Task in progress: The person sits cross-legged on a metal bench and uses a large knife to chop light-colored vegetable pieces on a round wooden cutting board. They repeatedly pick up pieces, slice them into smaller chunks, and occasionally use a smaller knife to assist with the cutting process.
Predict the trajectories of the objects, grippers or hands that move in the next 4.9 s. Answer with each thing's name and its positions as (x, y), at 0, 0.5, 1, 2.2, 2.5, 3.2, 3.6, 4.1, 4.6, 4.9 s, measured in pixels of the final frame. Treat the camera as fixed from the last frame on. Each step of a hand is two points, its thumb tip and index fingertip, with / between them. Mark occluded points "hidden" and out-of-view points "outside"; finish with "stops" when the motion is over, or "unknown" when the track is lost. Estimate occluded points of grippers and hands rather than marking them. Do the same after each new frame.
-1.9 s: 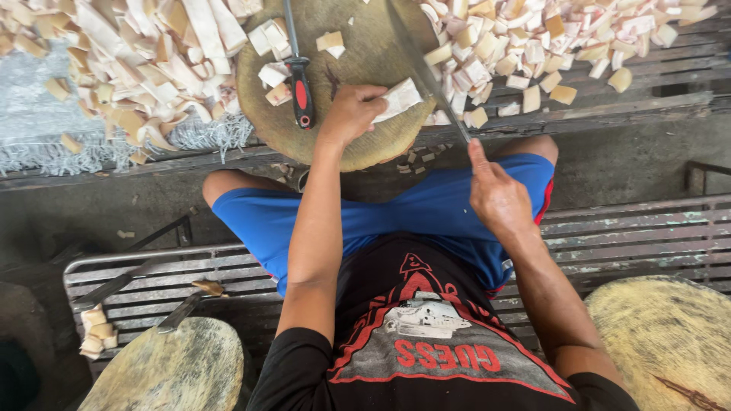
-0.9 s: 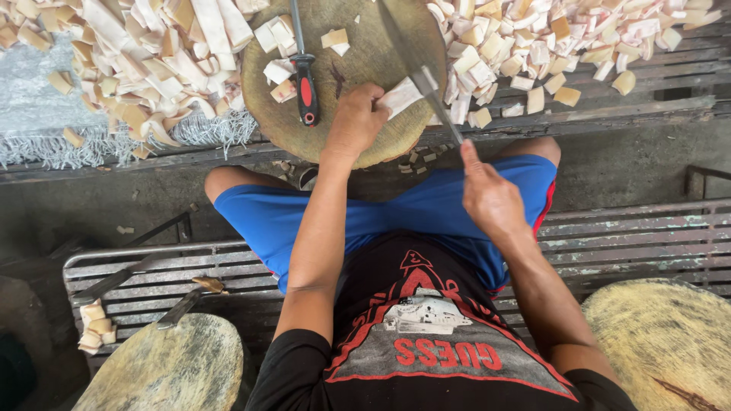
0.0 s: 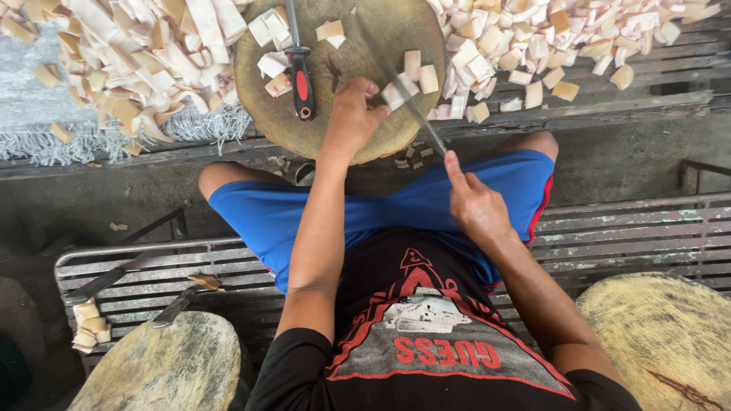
large machete-like knife: (413, 107) (414, 127) (391, 83) (326, 25) outside (344, 19) (393, 64) (438, 84) (509, 81) (448, 98)
flat white rind strip: hidden hidden hidden hidden hidden (256, 21) (251, 13) (364, 37) (399, 101) (398, 102)
curved pinkish rind strip: hidden hidden hidden hidden hidden hidden (317, 61) (299, 43) (319, 55) (319, 55)
wide tan rind strip with red stamp: hidden hidden hidden hidden hidden outside (241, 28) (255, 47) stops
left hand: (386, 108)/(374, 91) (362, 100)/(351, 86) (301, 67)/(282, 45) unknown
right hand: (459, 187)/(457, 153) (467, 194)/(463, 161) (424, 150)/(424, 110) (354, 95)/(353, 51) (326, 57)/(325, 10) (358, 70)/(366, 24) (405, 118)/(412, 79) (446, 150)/(455, 109) (502, 165)/(523, 138) (474, 176)/(477, 143)

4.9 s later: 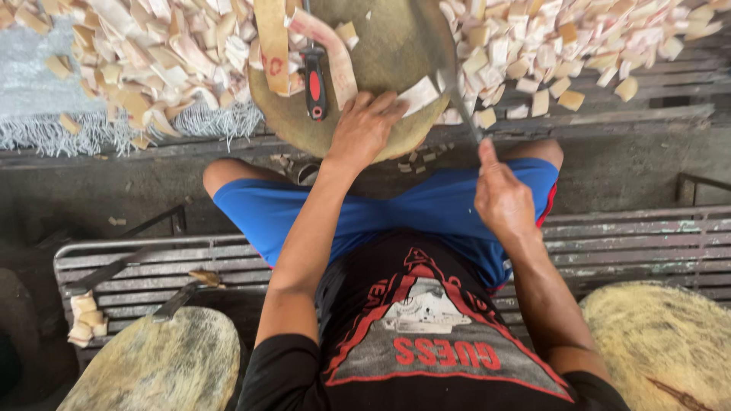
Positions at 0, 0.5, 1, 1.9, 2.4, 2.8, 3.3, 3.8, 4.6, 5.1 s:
large machete-like knife: (459, 97) (443, 98) (442, 102) (429, 111) (431, 111) (439, 115) (455, 100) (488, 92) (526, 89) (512, 82)
flat white rind strip: (409, 100) (413, 101) (396, 111) (407, 109) (407, 105) (418, 104) hidden hidden hidden hidden
curved pinkish rind strip: (337, 48) (337, 48) (337, 48) (337, 48) (332, 46) (333, 41) (334, 40) (414, 106) stops
left hand: (384, 125)/(402, 107) (392, 120)/(408, 98) (380, 133)/(375, 100) (403, 121)/(397, 101) (372, 115)/(348, 83) (362, 100)/(337, 61) (332, 73)/(330, 43) (383, 121)/(399, 100) (382, 133)/(378, 104) (389, 128)/(387, 103)
right hand: (482, 175)/(487, 142) (475, 177)/(479, 144) (474, 182)/(476, 148) (470, 191)/(467, 155) (470, 194)/(472, 160) (482, 189)/(480, 158) (489, 180)/(492, 148) (505, 175)/(515, 140) (514, 177)/(534, 150) (505, 170)/(522, 144)

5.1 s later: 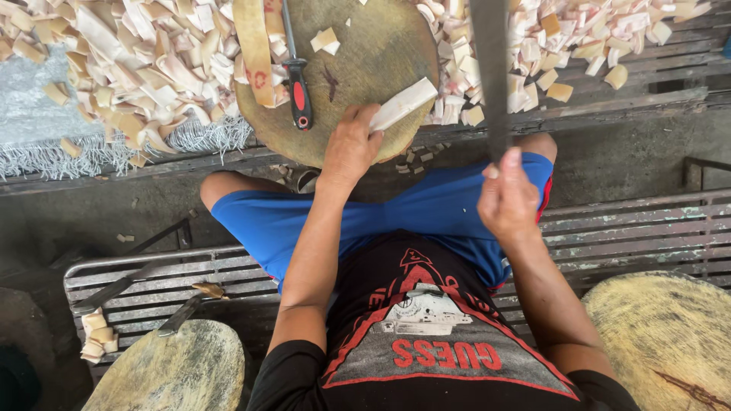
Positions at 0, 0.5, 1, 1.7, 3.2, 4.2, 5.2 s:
large machete-like knife: (495, 80) (449, 93) (424, 108) (456, 89) (451, 87) (435, 104) (421, 114)
wide tan rind strip with red stamp: (254, 50) (254, 50) (254, 50) (254, 50) (250, 47) (393, 116) (379, 125)
left hand: (378, 131)/(375, 107) (388, 129)/(386, 107) (393, 127)/(389, 106) (401, 121)/(390, 101) (267, 72)/(263, 52) (367, 151)/(360, 118) (363, 143)/(360, 122)
right hand: (494, 168)/(508, 142) (478, 173)/(487, 144) (467, 178)/(467, 146) (480, 181)/(490, 152) (470, 158)/(478, 121) (474, 183)/(471, 149) (459, 192)/(458, 160)

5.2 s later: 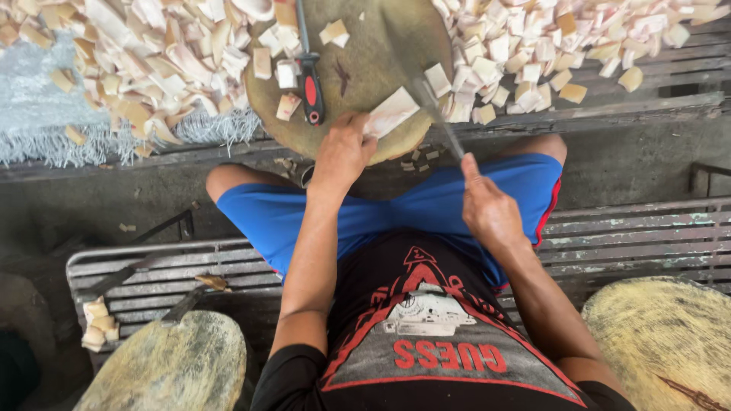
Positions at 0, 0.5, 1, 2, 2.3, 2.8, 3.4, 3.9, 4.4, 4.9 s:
large machete-like knife: (432, 105) (445, 101) (452, 87) (491, 89) (470, 89) (504, 96) (411, 125) (476, 57) (482, 62) (466, 81)
wide tan rind strip with red stamp: (388, 115) (399, 111) (397, 109) (429, 57) (409, 83) (406, 98) (398, 106) hidden hidden hidden
left hand: (371, 134)/(368, 112) (388, 129)/(384, 106) (394, 127)/(386, 103) (429, 74)/(420, 48) (393, 104)/(398, 87) (393, 122)/(397, 109) (358, 106)/(345, 83) (298, 1)/outside outside (384, 137)/(382, 117)
right hand: (468, 186)/(468, 153) (477, 182)/(479, 148) (484, 178)/(488, 143) (501, 179)/(517, 146) (493, 181)/(503, 149) (499, 184)/(521, 161) (470, 205)/(466, 172) (495, 141)/(504, 104) (496, 141)/(506, 103) (489, 166)/(498, 131)

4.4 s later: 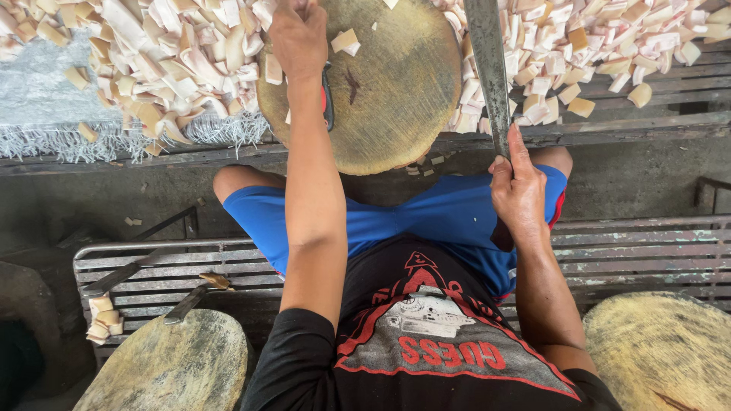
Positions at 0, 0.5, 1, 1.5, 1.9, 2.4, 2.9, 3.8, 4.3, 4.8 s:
large machete-like knife: (493, 82) (476, 100) (536, 102) (483, 99) (527, 103) (507, 102) (462, 102) (497, 112) (425, 131) (462, 96)
curled white rind strip: hidden (298, 24) (298, 24) (298, 24) (298, 24) (298, 24) (298, 24) (298, 24) (298, 24) (279, 22)
left hand: (316, 3)/(308, 7) (392, 151)/(391, 132) (403, 133)/(404, 108) (413, 128)/(413, 103) (394, 147)/(383, 111) (393, 142)/(388, 113) (397, 137)/(394, 108) (410, 134)/(398, 101) (381, 125)/(372, 100) (328, 38)/(313, 11)
right hand: (504, 160)/(516, 124) (495, 185)/(506, 151) (514, 181)/(537, 160) (498, 183)/(511, 157) (508, 185)/(530, 161) (497, 188)/(515, 164) (485, 187)/(496, 164) (495, 198)/(511, 172) (474, 213)/(475, 180) (484, 173)/(492, 137)

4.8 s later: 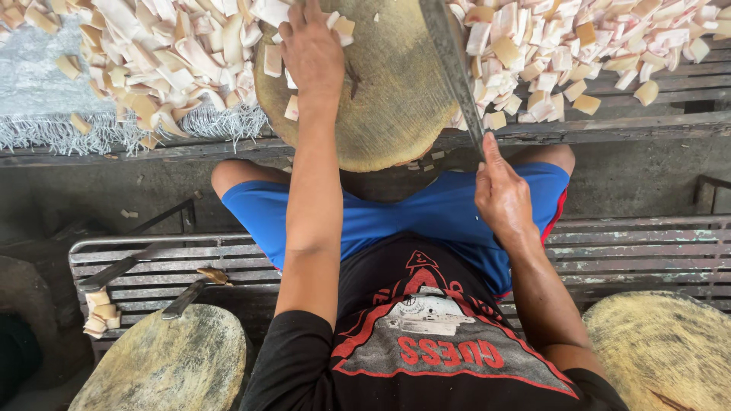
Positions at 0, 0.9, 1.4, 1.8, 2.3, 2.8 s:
large machete-like knife: (461, 89) (512, 91) (492, 94) (475, 95) (471, 103) (442, 113)
curled white rind strip: (278, 11) (410, 101) (408, 109) (402, 114) stops
left hand: (328, 30)/(313, 1) (378, 131)/(384, 121) (376, 136)/(385, 123) (372, 136)/(385, 124) (379, 131)/(390, 122) (389, 130)/(389, 124)
right hand: (482, 168)/(492, 132) (509, 178)/(532, 153) (497, 179)/(514, 151) (491, 184)/(504, 152) (487, 190)/(498, 161) (475, 197)/(478, 168)

